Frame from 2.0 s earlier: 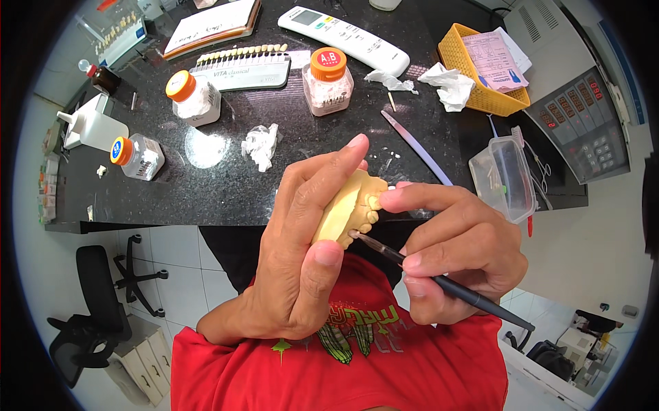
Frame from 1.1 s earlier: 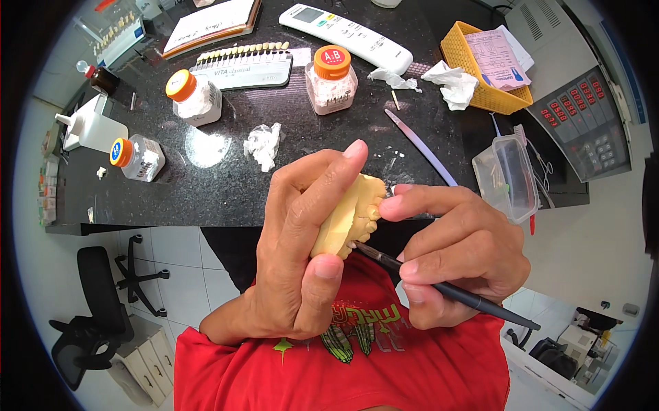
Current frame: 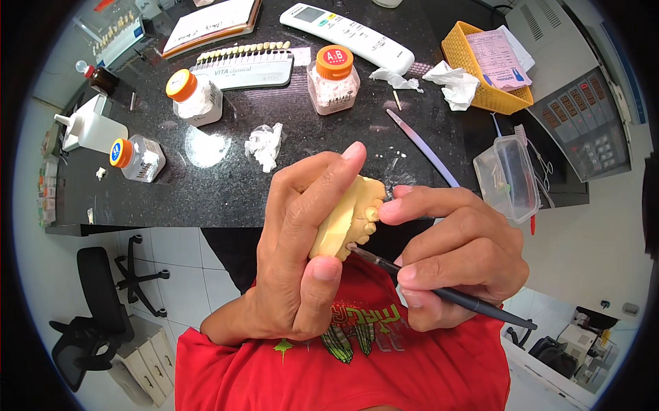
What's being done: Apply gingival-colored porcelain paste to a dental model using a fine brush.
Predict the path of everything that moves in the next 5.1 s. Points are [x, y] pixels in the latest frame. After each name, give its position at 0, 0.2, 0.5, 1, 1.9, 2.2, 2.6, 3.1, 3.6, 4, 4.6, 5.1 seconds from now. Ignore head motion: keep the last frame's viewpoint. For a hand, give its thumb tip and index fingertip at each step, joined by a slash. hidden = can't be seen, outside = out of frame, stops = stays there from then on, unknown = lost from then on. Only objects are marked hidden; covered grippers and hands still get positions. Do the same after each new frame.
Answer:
yellow dental model: [347, 218] [345, 217] [344, 216] [342, 217] [314, 206] [282, 192] [293, 179] [289, 166] [327, 164] [324, 166] [331, 167] [331, 167]
black fine-tipped brush: [444, 292] [442, 289] [442, 288] [438, 294] [483, 216] [465, 237] [463, 240] [466, 239] [465, 228] [414, 230] stops
left hand: [327, 262]/[342, 151] [329, 262]/[340, 151] [327, 263]/[338, 150] [323, 262]/[338, 150] [293, 261]/[275, 139] [272, 251]/[231, 134] [311, 229]/[234, 116] [288, 202]/[239, 106] [307, 199]/[301, 113] [315, 197]/[317, 114] [324, 203]/[325, 113] [326, 204]/[324, 112]
right hand: [396, 284]/[410, 266] [392, 281]/[407, 263] [395, 281]/[408, 262] [386, 294]/[402, 268] [453, 241]/[468, 205] [436, 220]/[440, 209] [430, 219]/[439, 214] [433, 226]/[441, 219] [430, 253]/[449, 214] [394, 242]/[419, 223] [390, 241]/[412, 226] [390, 242]/[411, 228]

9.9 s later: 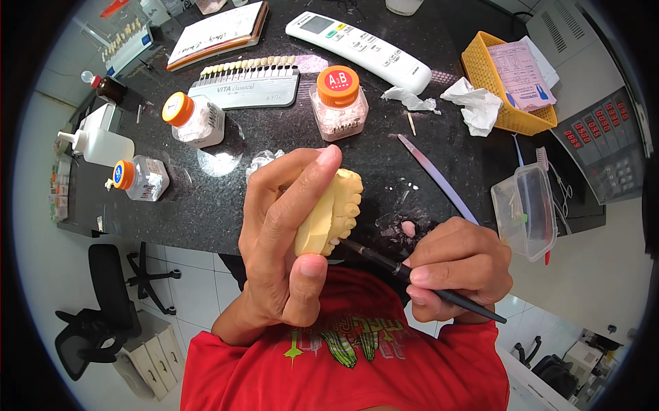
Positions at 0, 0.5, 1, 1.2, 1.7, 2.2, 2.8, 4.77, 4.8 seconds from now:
yellow dental model: [328, 213] [329, 212] [325, 211] [318, 210] [270, 187] [273, 190] [267, 196] [283, 175] [282, 176]
black fine-tipped brush: [422, 279] [424, 280] [435, 271] [434, 264] hidden outside hidden [468, 312] [473, 307]
left hand: [317, 266]/[323, 151] [322, 263]/[325, 151] [311, 254]/[319, 151] [299, 245]/[313, 150] [246, 227]/[266, 135] [250, 236]/[258, 140] [234, 239]/[260, 141] [245, 217]/[252, 122] [247, 215]/[254, 122]
right hand: [399, 280]/[418, 272] [398, 282]/[418, 272] [410, 283]/[437, 273] [416, 286]/[434, 275] [638, 133]/[617, 89] outside unknown

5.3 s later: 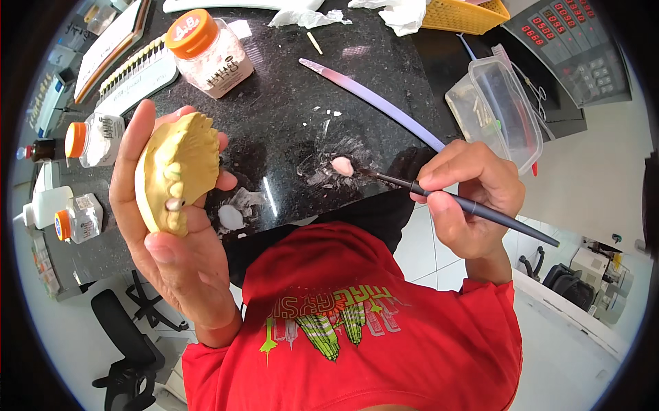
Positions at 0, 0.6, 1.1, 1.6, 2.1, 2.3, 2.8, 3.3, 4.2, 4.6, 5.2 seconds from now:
yellow dental model: [176, 171] [178, 171] [197, 173] stops
black fine-tipped brush: [459, 203] [456, 208] [449, 205] [364, 232] [360, 231] [362, 231] [361, 233] [362, 231] [364, 233] [360, 233] [358, 232]
left hand: [133, 241]/[138, 120] [136, 240]/[140, 119] [176, 241]/[159, 115] [181, 230]/[180, 106] [190, 231]/[188, 108] [191, 228]/[187, 110] [195, 254]/[183, 107] unknown
right hand: [427, 192]/[432, 184] [418, 198]/[422, 187] [433, 232]/[445, 206] [349, 241]/[366, 228] [345, 242]/[354, 230] [347, 239]/[357, 226] [343, 238]/[352, 231] [346, 239]/[354, 224] [348, 242]/[358, 230] [345, 242]/[355, 232] [341, 245]/[349, 229]

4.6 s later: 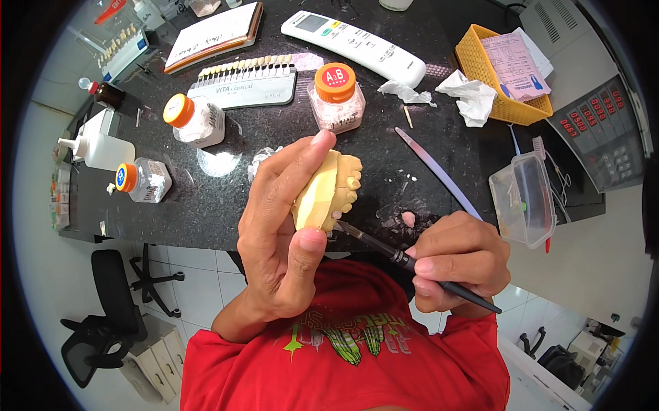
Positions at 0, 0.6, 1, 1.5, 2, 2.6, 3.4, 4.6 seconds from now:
yellow dental model: [326, 191] [325, 192] [325, 192] [324, 192] [324, 195] [310, 183] [315, 188] [328, 191]
black fine-tipped brush: [418, 266] [418, 265] [417, 266] [416, 268] [416, 270] [482, 256] [483, 257] [436, 267]
right hand: [402, 272]/[420, 263] [399, 273]/[417, 260] [400, 274]/[419, 263] [399, 274]/[417, 264] [399, 279]/[418, 268] [457, 247]/[466, 238] [452, 247]/[460, 238] [424, 277]/[443, 263]

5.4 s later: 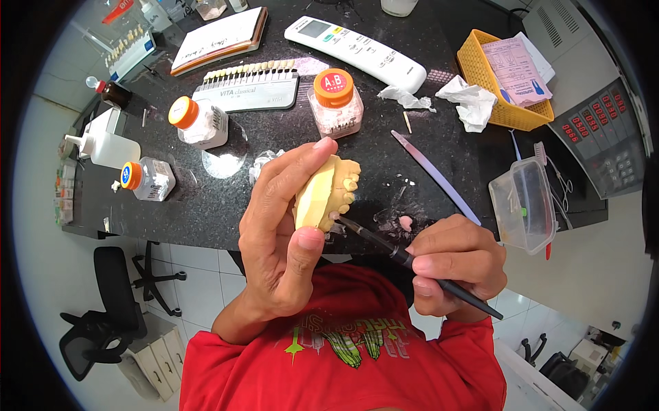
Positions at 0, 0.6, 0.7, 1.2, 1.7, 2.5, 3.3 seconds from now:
left hand: [313, 236]/[307, 140] [311, 236]/[307, 141] [312, 237]/[308, 141] [316, 232]/[316, 150] stops

